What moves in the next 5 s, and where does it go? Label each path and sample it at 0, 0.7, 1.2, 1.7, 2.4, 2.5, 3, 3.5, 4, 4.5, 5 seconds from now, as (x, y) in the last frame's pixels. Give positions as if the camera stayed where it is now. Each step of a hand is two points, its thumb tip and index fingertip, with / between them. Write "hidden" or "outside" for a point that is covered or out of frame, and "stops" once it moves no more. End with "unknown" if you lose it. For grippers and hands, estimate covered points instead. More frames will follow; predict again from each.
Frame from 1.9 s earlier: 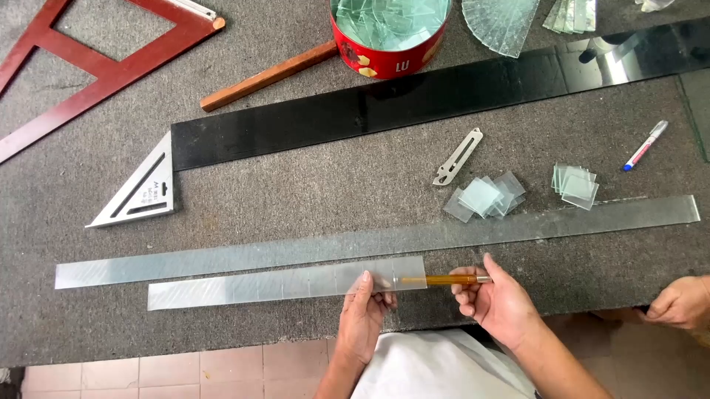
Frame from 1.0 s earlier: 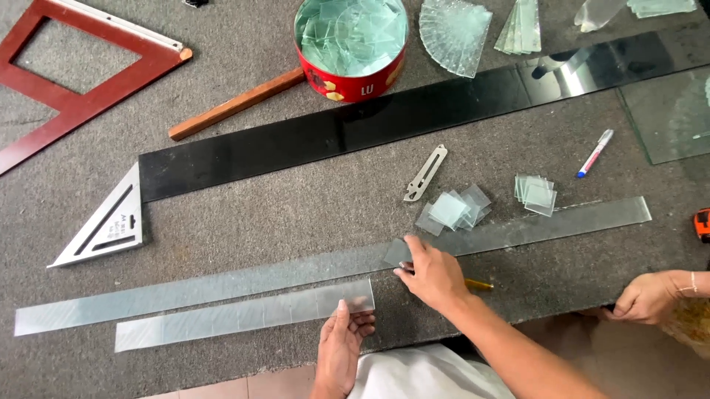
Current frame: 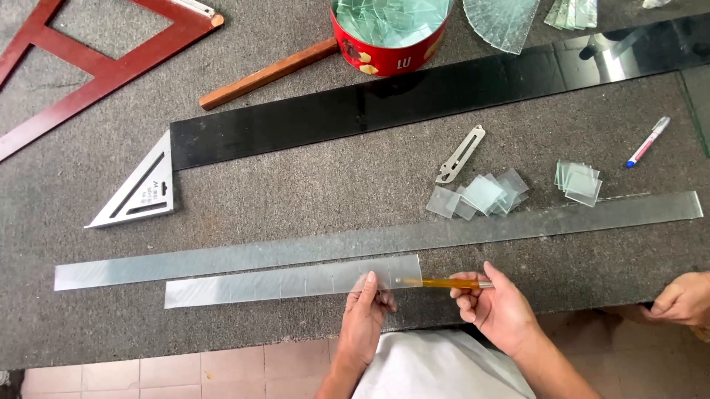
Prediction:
short scored glass strip: (293, 282) (293, 280) (294, 279) (294, 279) (276, 284) (277, 283) (279, 282) (296, 281) stops
amber-handled glass cutter: (445, 283) (442, 280) (440, 281) (443, 286) (439, 314) (448, 297) (484, 303) (437, 279) stops
small glass square: hidden hidden hidden hidden (429, 252) (433, 235) (439, 203) stops
left hand: (371, 275)/(385, 292) (371, 273)/(387, 289) (371, 273)/(388, 290) (370, 274)/(385, 289) (359, 273)/(386, 295) (359, 270)/(382, 288) (335, 276)/(362, 285) (356, 274)/(374, 294) stops
right hand: (484, 264)/(455, 278) (476, 261)/(446, 275) (474, 261)/(445, 275) (478, 262)/(458, 277) (425, 264)/(425, 282) (425, 240)/(424, 261) (465, 254)/(447, 257) (472, 259)/(442, 273) (466, 261)/(437, 274) stops

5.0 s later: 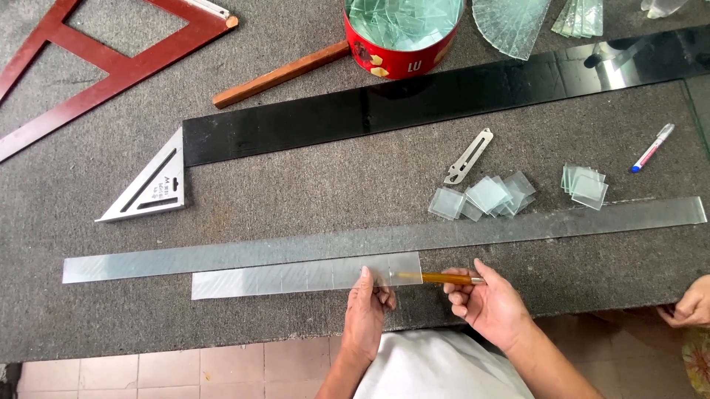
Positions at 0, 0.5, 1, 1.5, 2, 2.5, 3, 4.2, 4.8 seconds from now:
short scored glass strip: (306, 276) (306, 275) (307, 275) (307, 277) (308, 276) (307, 277) (292, 280) (312, 276) (313, 274)
amber-handled glass cutter: (439, 278) (440, 276) (440, 278) (443, 270) (439, 268) (440, 272) (476, 282) (460, 281) (436, 284)
right hand: (474, 261)/(446, 272) (473, 260)/(444, 271) (474, 261)/(446, 272) (487, 249)/(449, 265) (476, 252)/(447, 262) (473, 256)/(446, 267) (512, 239)/(497, 261) (486, 262)/(458, 276) (464, 268)/(439, 279)

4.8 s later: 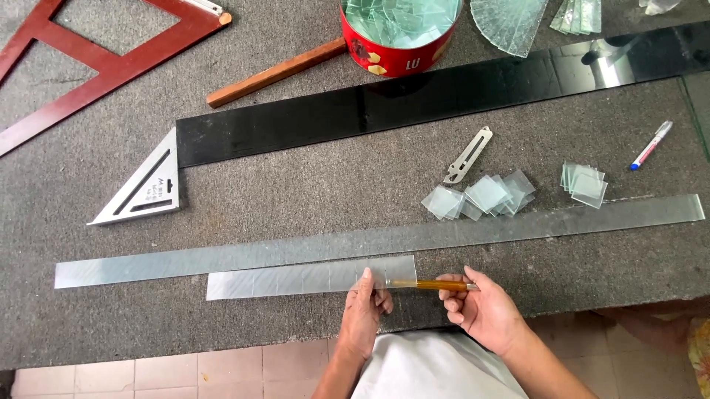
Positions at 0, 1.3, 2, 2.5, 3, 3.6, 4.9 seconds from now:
short scored glass strip: (312, 277) (296, 280) (309, 283) (327, 282) (321, 281) stops
amber-handled glass cutter: (436, 285) (480, 273) (470, 255) (436, 288) (433, 290) (433, 287) (461, 298)
small glass square: hidden (419, 248) (438, 212) stops
left hand: (365, 271)/(380, 292) (368, 276)/(379, 287) (342, 278)/(363, 298) (365, 277)/(385, 294) (363, 274)/(374, 299) stops
right hand: (464, 268)/(439, 280) (421, 263)/(434, 233) (499, 233)/(463, 254) (465, 270)/(439, 281) (465, 275)/(439, 285) (466, 270)/(440, 282) (484, 246)/(462, 265)

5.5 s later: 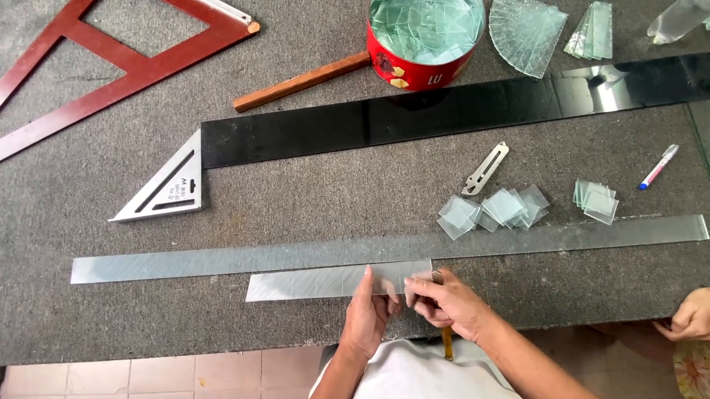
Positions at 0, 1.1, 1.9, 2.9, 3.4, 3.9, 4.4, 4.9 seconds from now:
amber-handled glass cutter: (447, 332) (450, 285) (451, 286) (450, 285) (450, 281) (449, 278) (449, 283) (449, 284)
right hand: (404, 283)/(410, 306) (488, 263)/(456, 279) (486, 266)/(455, 280) (487, 268)/(458, 280) (485, 264)/(457, 276) (484, 263)/(454, 274) (483, 269)/(457, 279) (480, 268)/(454, 278)

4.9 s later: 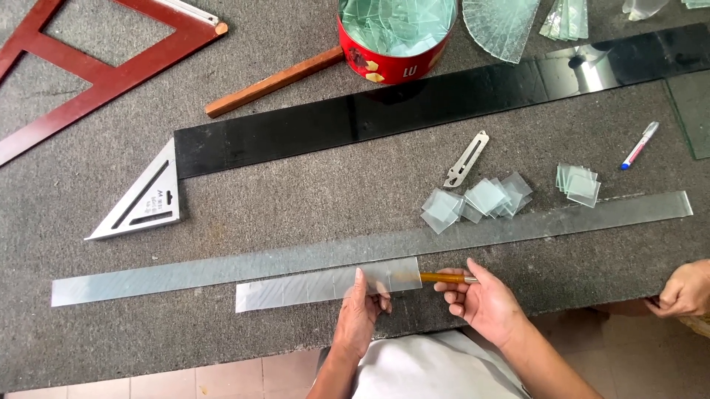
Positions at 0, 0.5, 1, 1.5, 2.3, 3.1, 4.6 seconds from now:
short scored glass strip: (328, 285) (328, 284) (327, 284) (328, 283) (328, 284) (313, 288) (318, 286)
left hand: (357, 273)/(386, 297) (356, 272)/(386, 296) (355, 272)/(384, 296) (355, 272)/(385, 294) (356, 273)/(386, 298) (355, 274)/(385, 297) (341, 284)/(353, 287)
right hand: (467, 260)/(442, 272) (470, 263)/(446, 274) (470, 265)/(444, 279) (470, 264)/(447, 278) (470, 259)/(444, 268) (468, 261)/(441, 270) (490, 252)/(451, 272)

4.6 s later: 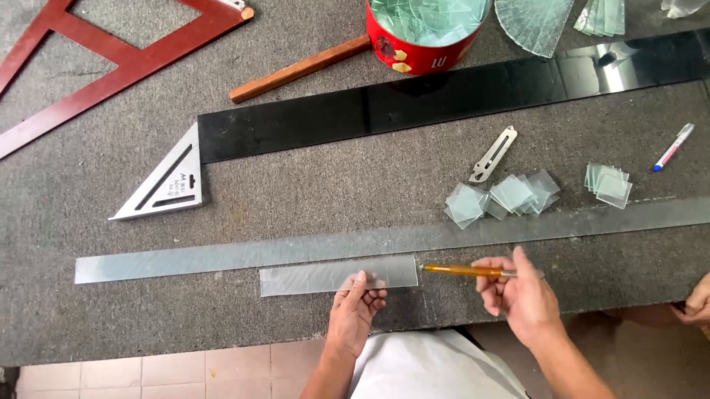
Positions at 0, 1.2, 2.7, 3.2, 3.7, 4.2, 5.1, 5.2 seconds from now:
short scored glass strip: (338, 276) (338, 276) (338, 278) (338, 278) (337, 278) (337, 278) (322, 280) (324, 278)
amber-handled glass cutter: (472, 270) (435, 283) (434, 272) (434, 275) (435, 280) (433, 282) (492, 292) (503, 286)
small glass square: hidden hidden hidden hidden hidden hidden (416, 257) (425, 242)
left hand: (361, 275)/(373, 278) (362, 276)/(372, 280) (362, 278)/(373, 281) (362, 279)/(372, 281) (361, 279)/(372, 280) (361, 278)/(371, 280) (342, 286)/(354, 282) (340, 285)/(349, 283)
right hand: (517, 250)/(475, 268) (469, 265)/(440, 278) (468, 259)/(440, 268) (466, 260)/(440, 270) (468, 265)/(442, 276) (465, 269)/(440, 278) (408, 272)/(427, 256) (418, 258)/(438, 245)

